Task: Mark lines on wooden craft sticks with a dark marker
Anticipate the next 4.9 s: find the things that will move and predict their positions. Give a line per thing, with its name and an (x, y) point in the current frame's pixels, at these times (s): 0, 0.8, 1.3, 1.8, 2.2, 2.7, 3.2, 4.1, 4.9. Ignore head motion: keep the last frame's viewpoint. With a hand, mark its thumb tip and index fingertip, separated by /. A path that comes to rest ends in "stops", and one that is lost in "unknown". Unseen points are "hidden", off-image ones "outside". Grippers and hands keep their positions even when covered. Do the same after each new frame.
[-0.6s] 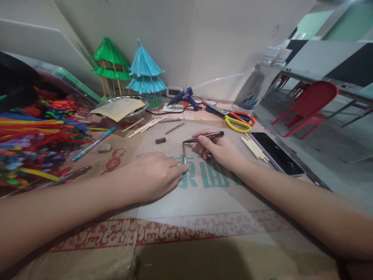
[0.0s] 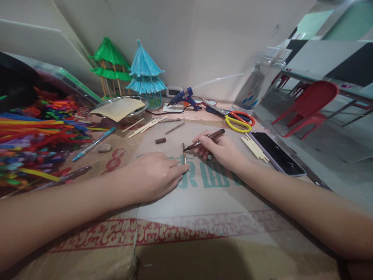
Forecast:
brown marker: (205, 141) (206, 144) (206, 143) (206, 144) (206, 144) (205, 146) (204, 148) stops
left hand: (181, 176)/(185, 172) (181, 176)/(186, 171) (181, 176)/(186, 171) (176, 155)/(185, 151) (176, 157)/(187, 154) stops
right hand: (196, 137)/(194, 143) (197, 140)/(196, 148) (196, 139)/(196, 145) (197, 141)/(196, 148) (197, 140)/(196, 147) (196, 143)/(196, 151) (195, 145)/(195, 153) (192, 148)/(196, 152) (192, 152)/(195, 155)

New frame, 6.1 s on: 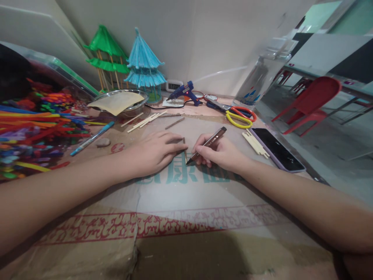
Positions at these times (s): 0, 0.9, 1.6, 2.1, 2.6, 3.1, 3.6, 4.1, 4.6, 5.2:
wooden craft stick: (185, 152) (185, 153) (186, 153) (186, 153) (184, 153) (180, 151) (180, 151) (177, 152) stops
left hand: (175, 153)/(188, 149) (176, 152)/(188, 149) (175, 152)/(188, 149) (175, 152)/(189, 148) (176, 152)/(187, 149) (177, 151)/(185, 147) (177, 151)/(185, 146) (174, 149)/(183, 144) stops
right hand: (192, 149)/(195, 152) (192, 149)/(195, 153) (193, 146)/(197, 150) (192, 146)/(195, 149) (193, 148)/(195, 151) (192, 144)/(194, 148) (192, 143)/(189, 145) (192, 143)/(192, 143) (192, 142)/(188, 144) (192, 145)/(189, 147)

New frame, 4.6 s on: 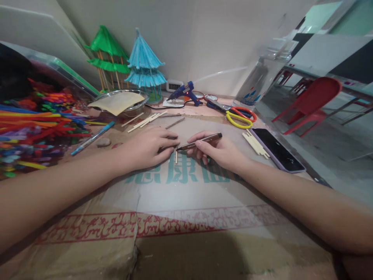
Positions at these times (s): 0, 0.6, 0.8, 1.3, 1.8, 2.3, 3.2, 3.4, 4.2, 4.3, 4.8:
right hand: (193, 142)/(188, 144) (192, 145)/(189, 147) (192, 145)/(189, 147) (191, 148)/(189, 150) (192, 148)/(188, 152) (194, 140)/(189, 144) (193, 140)/(190, 143) (191, 146)/(190, 149) (191, 148)/(189, 151) (193, 143)/(189, 147) (193, 140)/(190, 143)

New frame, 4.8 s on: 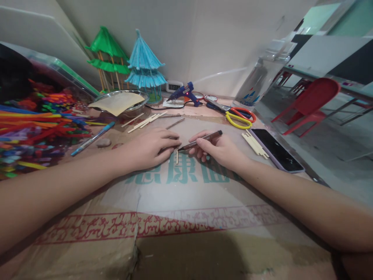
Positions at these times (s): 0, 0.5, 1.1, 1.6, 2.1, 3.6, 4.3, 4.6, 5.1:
right hand: (193, 140)/(190, 143) (193, 139)/(190, 142) (192, 145)/(188, 147) (192, 146)/(189, 149) (194, 138)/(191, 141) (192, 147)/(189, 151) (192, 149)/(189, 151) (193, 144)/(190, 147) (194, 139)/(191, 141)

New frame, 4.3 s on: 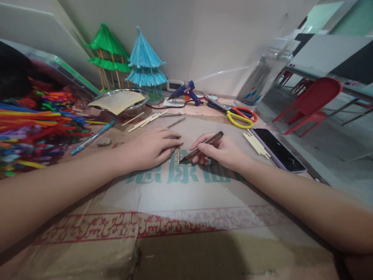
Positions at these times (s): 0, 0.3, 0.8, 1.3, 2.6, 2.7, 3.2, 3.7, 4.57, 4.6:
brown marker: (202, 148) (203, 145) (202, 140) (202, 145) (203, 144) (203, 141) (202, 148) stops
right hand: (193, 148)/(190, 151) (194, 143)/(192, 147) (195, 138)/(192, 141) (193, 144)/(191, 148) (195, 141)/(193, 146) (195, 140)/(194, 143) (194, 147)/(193, 152) stops

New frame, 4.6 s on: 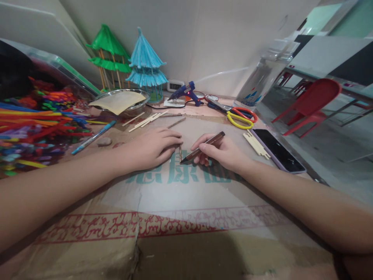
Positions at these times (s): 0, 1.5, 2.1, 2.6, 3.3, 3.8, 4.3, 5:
right hand: (194, 146)/(192, 151) (195, 139)/(194, 142) (195, 141)/(193, 143) (196, 142)/(194, 146) (195, 147)/(194, 152) (195, 145)/(193, 150) (194, 147)/(194, 151) (194, 143)/(193, 147)

